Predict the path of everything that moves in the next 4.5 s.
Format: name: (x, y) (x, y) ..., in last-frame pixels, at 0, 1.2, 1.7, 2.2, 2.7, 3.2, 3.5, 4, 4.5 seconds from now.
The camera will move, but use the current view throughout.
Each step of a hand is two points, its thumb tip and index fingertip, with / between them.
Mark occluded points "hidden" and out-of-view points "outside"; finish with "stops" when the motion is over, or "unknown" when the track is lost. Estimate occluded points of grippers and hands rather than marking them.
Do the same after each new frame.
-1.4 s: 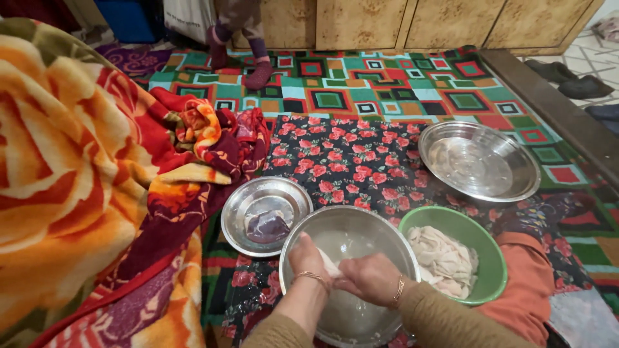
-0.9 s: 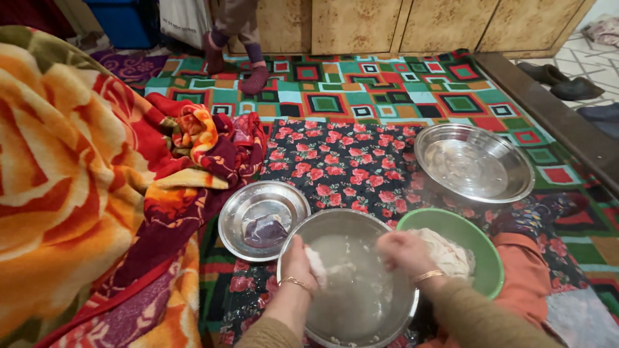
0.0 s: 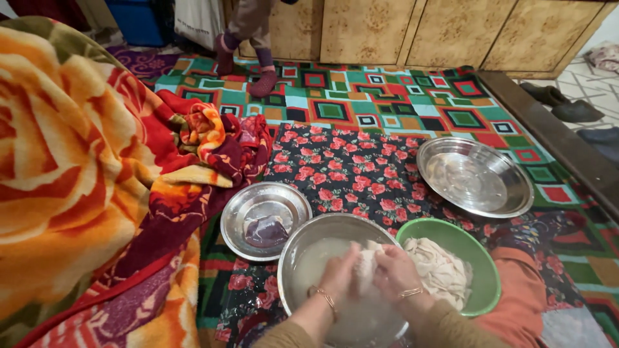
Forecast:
pale whitish piece of tripe: (367, 263) (368, 262) (344, 268) (352, 259) (360, 251) (342, 257) (339, 261) (356, 257) (355, 273)
left hand: (355, 248)/(355, 272) (340, 243)/(346, 266) (336, 236)/(345, 253) (322, 244)/(323, 251) (368, 262)/(367, 260) (332, 243)/(343, 261) (334, 245)/(342, 255) (355, 245)/(359, 262) (316, 245)/(320, 263)
right hand: (374, 255)/(377, 250) (373, 259)/(376, 264) (356, 270)/(349, 263) (350, 316)/(353, 310) (368, 252)/(370, 260) (346, 257)/(348, 268) (359, 264)/(356, 274) (353, 258)/(348, 265) (375, 254)/(369, 262)

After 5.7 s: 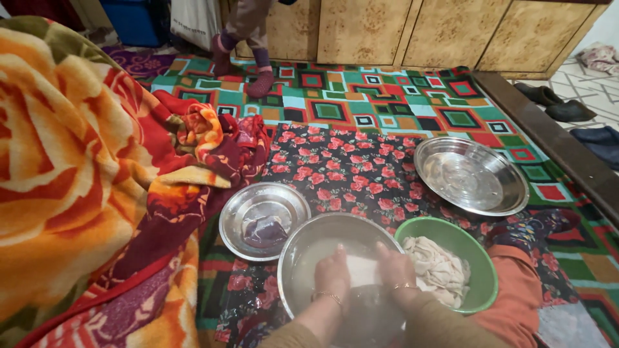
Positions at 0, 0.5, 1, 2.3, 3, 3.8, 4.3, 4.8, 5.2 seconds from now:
pale whitish piece of tripe: (362, 271) (356, 272) (361, 283) (335, 277) (386, 265) hidden hidden (360, 281) (347, 271)
left hand: (335, 245)/(344, 264) (336, 253)/(341, 267) (351, 255)/(345, 276) (328, 244)/(330, 253) (328, 254)/(320, 261) (308, 255)/(302, 251) (304, 252)/(309, 250) (356, 285)/(353, 288) (333, 269)/(330, 278)
right hand: (387, 262)/(380, 252) (356, 270)/(352, 261) (371, 267)/(370, 273) (364, 299)/(356, 287) (393, 238)/(390, 256) (348, 302)/(338, 280) (355, 287)/(350, 277) (367, 261)/(369, 263) (364, 296)/(362, 263)

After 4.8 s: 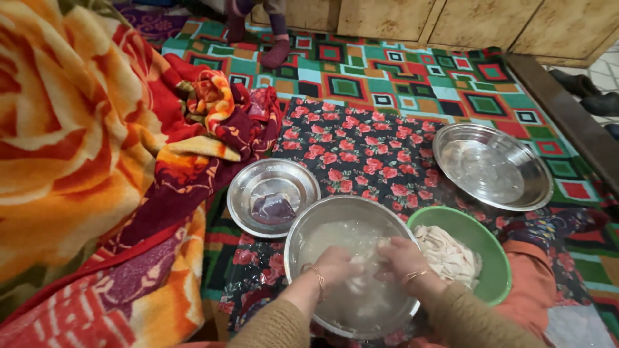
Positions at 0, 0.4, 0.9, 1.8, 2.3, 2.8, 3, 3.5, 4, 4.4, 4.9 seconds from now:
pale whitish piece of tripe: (368, 268) (355, 256) (334, 256) (342, 266) (338, 265) (334, 263) (362, 258) (358, 250) (355, 259) (365, 256) (366, 258)
left hand: (365, 272)/(360, 274) (341, 254)/(338, 262) (333, 250)/(326, 263) (338, 241)/(342, 244) (327, 237)/(342, 246) (306, 225)/(321, 229) (353, 245)/(353, 253) (344, 240)/(346, 246) (352, 248)/(348, 260) (325, 239)/(326, 249) (363, 253)/(365, 253)
right hand: (377, 249)/(380, 251) (370, 282)/(371, 249) (382, 267)/(368, 255) (356, 262)/(346, 246) (348, 238)/(341, 244) (332, 265)/(331, 250) (365, 257)/(364, 248) (369, 263)/(370, 260) (360, 258)/(355, 256) (373, 257)/(375, 243) (365, 272)/(370, 265)

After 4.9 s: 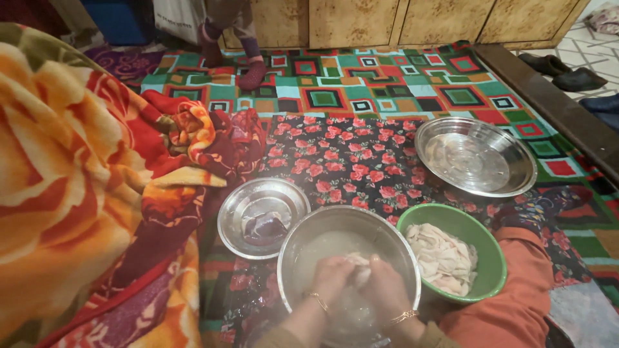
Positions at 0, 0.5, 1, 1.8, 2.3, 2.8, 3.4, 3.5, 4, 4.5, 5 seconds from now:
pale whitish piece of tripe: (359, 268) (370, 272) (359, 263) (342, 266) (333, 269) (361, 261) (335, 252) (343, 256) (355, 264) (346, 263) (354, 264)
left hand: (355, 263)/(357, 262) (359, 249)/(371, 260) (337, 269)/(343, 274) (327, 247)/(354, 244) (308, 237)/(332, 247) (355, 263)/(357, 261) (330, 246)/(331, 259) (334, 249)/(337, 259) (349, 258)/(356, 262) (343, 266)/(337, 246) (351, 263)/(353, 269)
right hand: (360, 282)/(364, 273) (379, 262)/(377, 250) (354, 272)/(350, 271) (342, 259)/(341, 247) (336, 271)/(336, 261) (367, 262)/(364, 245) (358, 266)/(357, 257) (359, 253)/(357, 246) (358, 272)/(355, 248) (350, 274)/(352, 259) (365, 267)/(358, 256)

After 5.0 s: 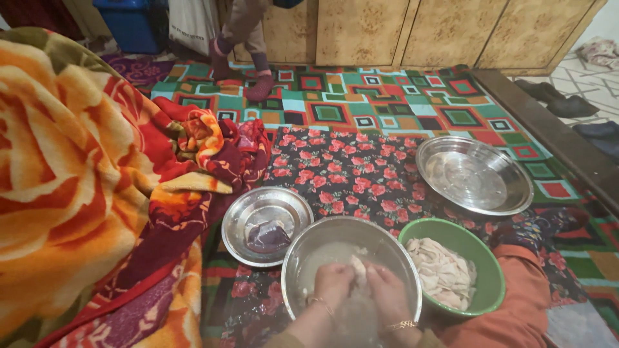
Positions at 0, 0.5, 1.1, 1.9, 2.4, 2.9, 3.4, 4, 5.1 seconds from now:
pale whitish piece of tripe: (359, 271) (368, 271) (347, 268) (348, 276) (348, 282) (345, 285) (343, 285) (340, 285) (359, 292)
left hand: (355, 270)/(357, 276) (363, 267)/(358, 271) (335, 259)/(351, 273) (324, 253)/(351, 273) (341, 260)/(346, 280) (353, 291)/(347, 287) (345, 273)/(351, 281) (323, 261)/(357, 277) (348, 275)/(354, 284)
right hand: (370, 274)/(363, 263) (374, 270)/(371, 269) (348, 273)/(347, 274) (346, 260)/(339, 270) (354, 253)/(355, 269) (348, 285)/(343, 284) (355, 277)/(347, 282) (338, 287)/(342, 273) (363, 281)/(358, 284)

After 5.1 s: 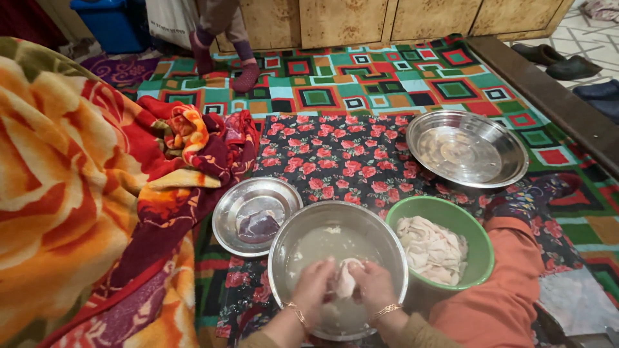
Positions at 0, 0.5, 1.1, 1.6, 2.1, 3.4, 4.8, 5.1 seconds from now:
pale whitish piece of tripe: (346, 277) (345, 271) (324, 271) (335, 271) (325, 271) (331, 271) (345, 275) (340, 276)
left hand: (334, 262)/(340, 270) (331, 269)/(330, 277) (309, 251)/(323, 270) (329, 266)/(330, 275) (302, 247)/(335, 266) (313, 245)/(330, 260) (336, 254)/(349, 267) (327, 245)/(336, 261)
right hand: (351, 266)/(346, 270) (369, 251)/(365, 260) (340, 259)/(347, 276) (330, 268)/(335, 277) (332, 258)/(330, 270) (361, 256)/(359, 255) (345, 265)/(349, 275) (358, 257)/(345, 267)

